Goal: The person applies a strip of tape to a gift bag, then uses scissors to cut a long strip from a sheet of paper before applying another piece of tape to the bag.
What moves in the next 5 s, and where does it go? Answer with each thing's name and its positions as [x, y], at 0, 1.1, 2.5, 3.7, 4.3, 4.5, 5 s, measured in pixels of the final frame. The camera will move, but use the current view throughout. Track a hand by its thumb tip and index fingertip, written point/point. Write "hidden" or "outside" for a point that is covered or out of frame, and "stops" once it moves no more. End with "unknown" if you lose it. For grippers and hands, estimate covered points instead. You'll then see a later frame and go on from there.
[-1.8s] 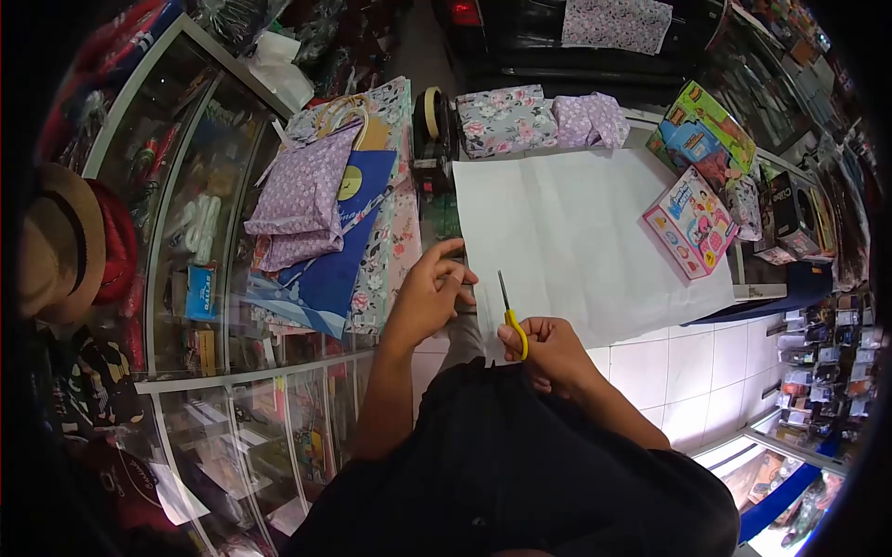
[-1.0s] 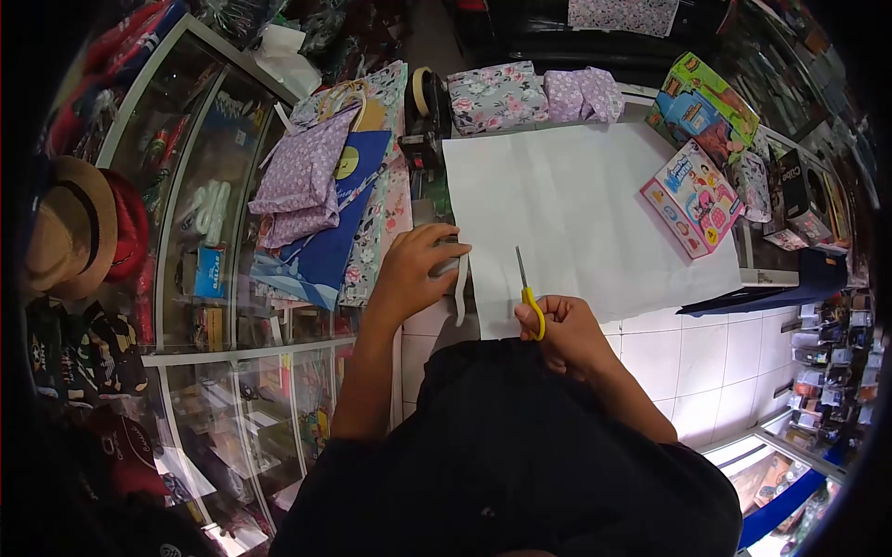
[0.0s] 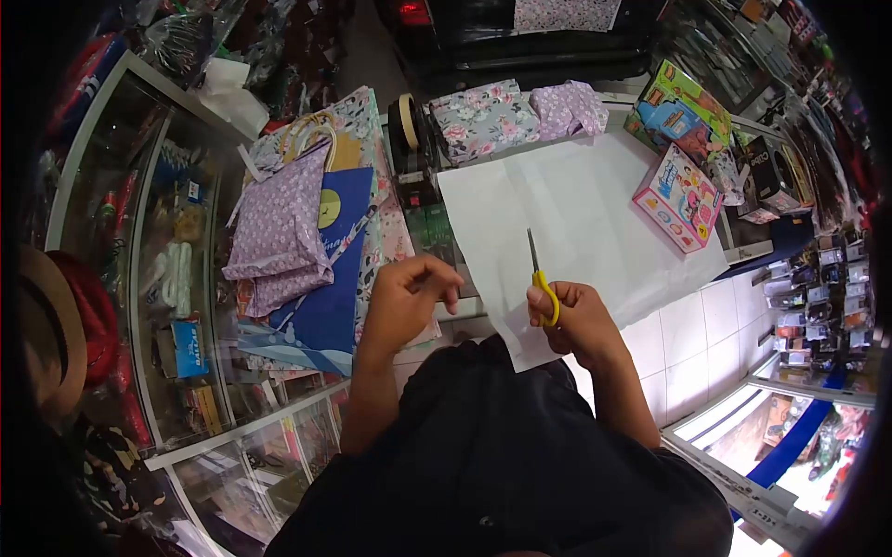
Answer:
yellow-handled scissors: [539, 280] [526, 286] [526, 244] [515, 245] [521, 298] [510, 309] [501, 301]
large white paper sheet: [574, 234] [574, 234] [568, 226] stops
left hand: [453, 276]/[457, 283] [470, 267]/[451, 262] [476, 279]/[462, 262] [484, 286]/[462, 261] [475, 288]/[456, 260] stops
right hand: [528, 291]/[542, 318] [512, 301]/[526, 315] [509, 260]/[522, 260] [499, 266]/[515, 268] [514, 309]/[533, 330] [508, 312]/[528, 344] [497, 309]/[512, 342]

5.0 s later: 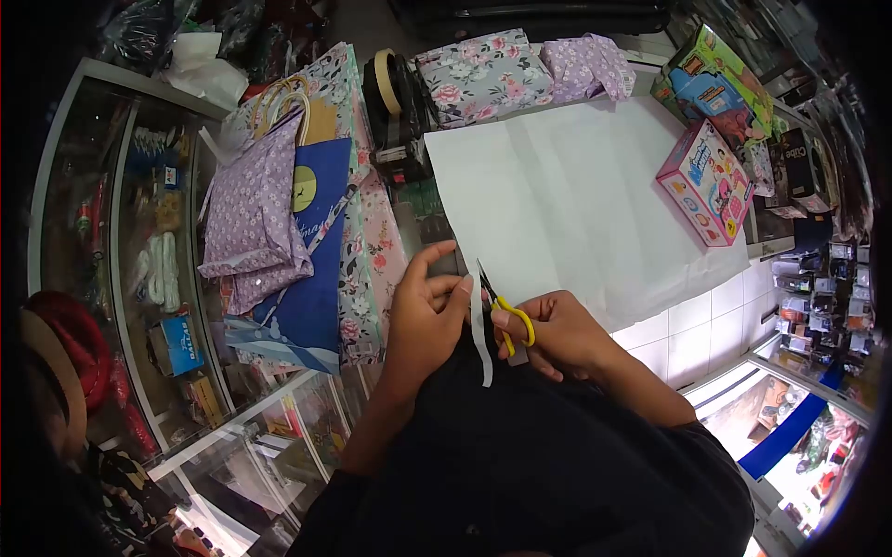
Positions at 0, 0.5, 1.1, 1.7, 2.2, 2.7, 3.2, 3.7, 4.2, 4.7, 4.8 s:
yellow-handled scissors: [500, 305] [494, 300] [494, 299] [489, 298] [488, 297] [485, 299] [487, 297] [488, 296] [486, 293] stops
left hand: [467, 283]/[454, 252] [463, 285]/[440, 242] [470, 251]/[460, 221] [465, 250]/[452, 219] [463, 248]/[451, 219] unknown
right hand: [495, 315]/[512, 351] [490, 312]/[512, 346] [487, 313]/[504, 346] [484, 315]/[498, 341] [482, 316]/[498, 340] [479, 315]/[497, 340] [481, 314]/[504, 339] [479, 309]/[507, 339] [478, 306]/[505, 338] [471, 306]/[501, 337] [469, 307]/[500, 338]

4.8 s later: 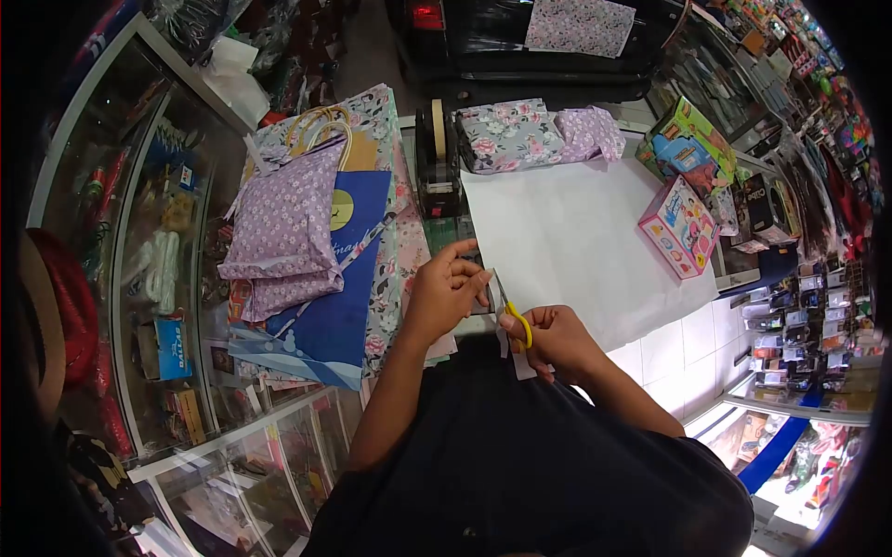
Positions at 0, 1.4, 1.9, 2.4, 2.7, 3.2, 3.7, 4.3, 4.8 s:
left hand: [489, 273]/[477, 247] [490, 272]/[478, 246] [490, 272]/[478, 246] [489, 272]/[478, 245] [490, 272]/[476, 246] [490, 273]/[474, 244] [488, 274]/[472, 242] [483, 247]/[479, 252] [485, 247]/[485, 252]
right hand: [501, 318]/[523, 347] [503, 318]/[519, 344] [501, 315]/[520, 345] [501, 312]/[519, 345] [502, 313]/[518, 346] [495, 314]/[507, 331] [502, 318]/[517, 331] [505, 304]/[527, 332] [504, 296]/[523, 333]

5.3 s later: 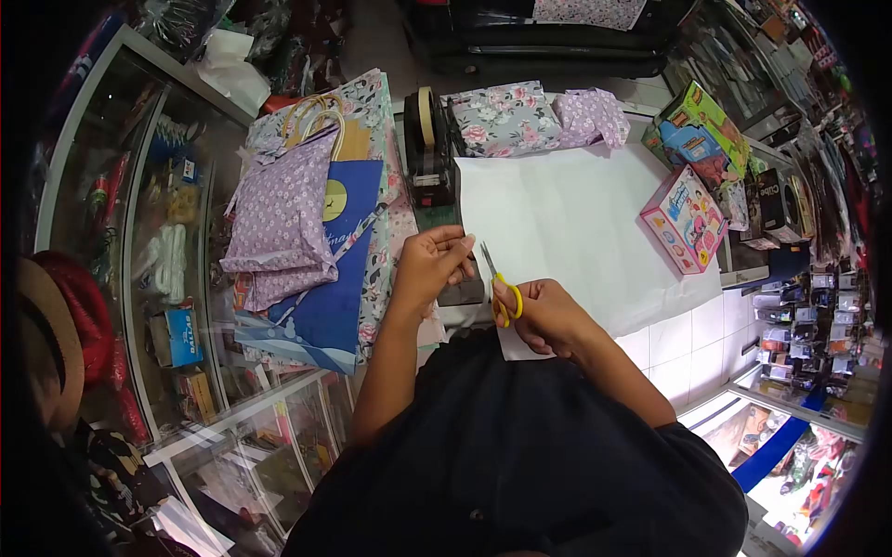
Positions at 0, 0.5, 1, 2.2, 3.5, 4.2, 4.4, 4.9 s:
yellow-handled scissors: [499, 280] [501, 286] [498, 286] [491, 270] stops
right hand: [492, 282]/[511, 321] [500, 277]/[519, 325] [506, 268]/[508, 325] [484, 275]/[507, 312] [484, 280]/[505, 310] [484, 274]/[509, 307] stops

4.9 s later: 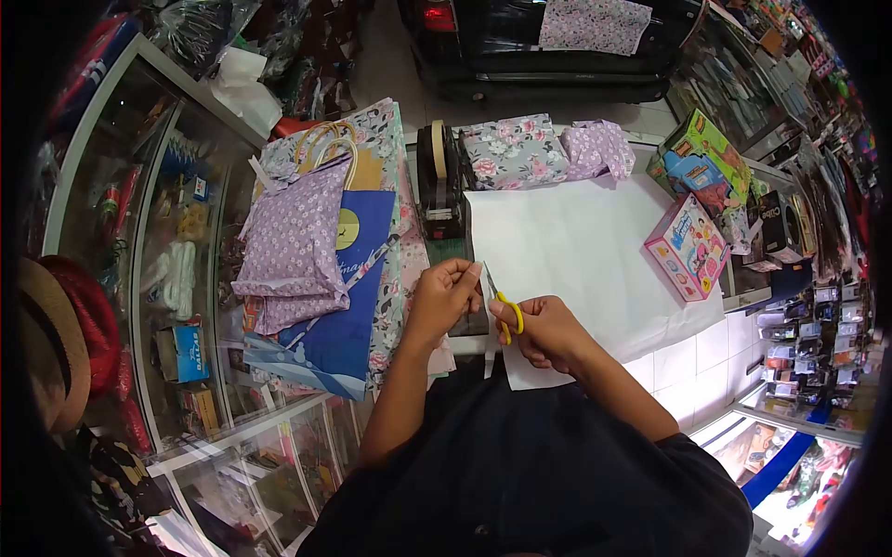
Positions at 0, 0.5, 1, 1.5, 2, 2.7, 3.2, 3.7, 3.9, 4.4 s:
yellow-handled scissors: [500, 297] [495, 289] [495, 288] [493, 292] [496, 289] [496, 286] [493, 284] stops
left hand: [479, 268]/[482, 279] [478, 267]/[481, 279] [480, 268]/[482, 280] [480, 267]/[482, 279] [477, 272]/[465, 265] [477, 250]/[474, 249] stops
right hand: [492, 302]/[514, 339] [487, 299]/[512, 329] [488, 303]/[505, 325] [487, 305]/[501, 323] [485, 303]/[506, 326] [486, 295]/[505, 327] [484, 293]/[498, 322] [481, 289]/[494, 313] stops

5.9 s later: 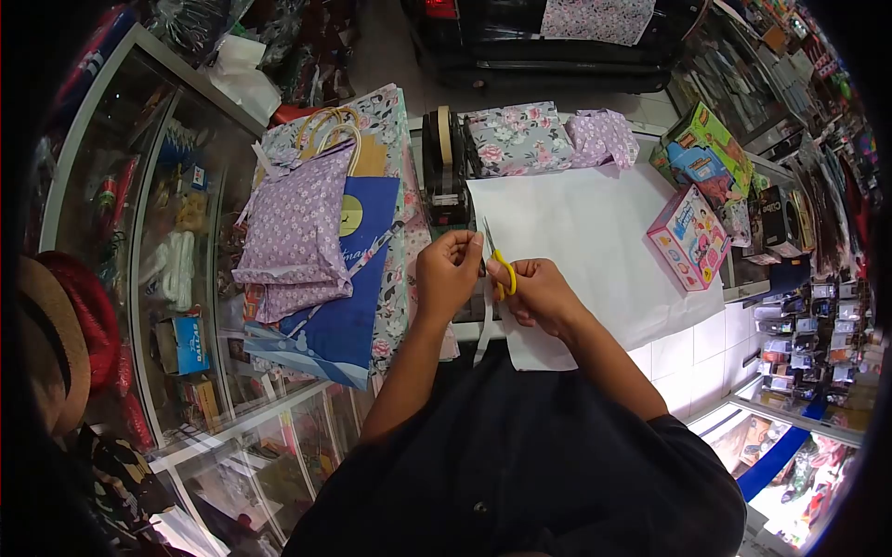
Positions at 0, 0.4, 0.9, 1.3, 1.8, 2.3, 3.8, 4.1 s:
yellow-handled scissors: [498, 255] [496, 248] [495, 248] [496, 250] [497, 247] [495, 242] [495, 237] [503, 238]
left hand: [479, 236]/[479, 242] [479, 237]/[479, 241] [479, 237]/[479, 242] [478, 236]/[478, 241] [478, 238]/[479, 241] [477, 240]/[476, 243] [475, 236]/[469, 225] [484, 226]/[476, 214]
right hand: [489, 261]/[501, 296] [489, 253]/[501, 285] [489, 262]/[502, 282] [489, 262]/[502, 280] [489, 253]/[504, 283] [489, 247]/[501, 278] [489, 250]/[500, 272] [495, 253]/[505, 271]

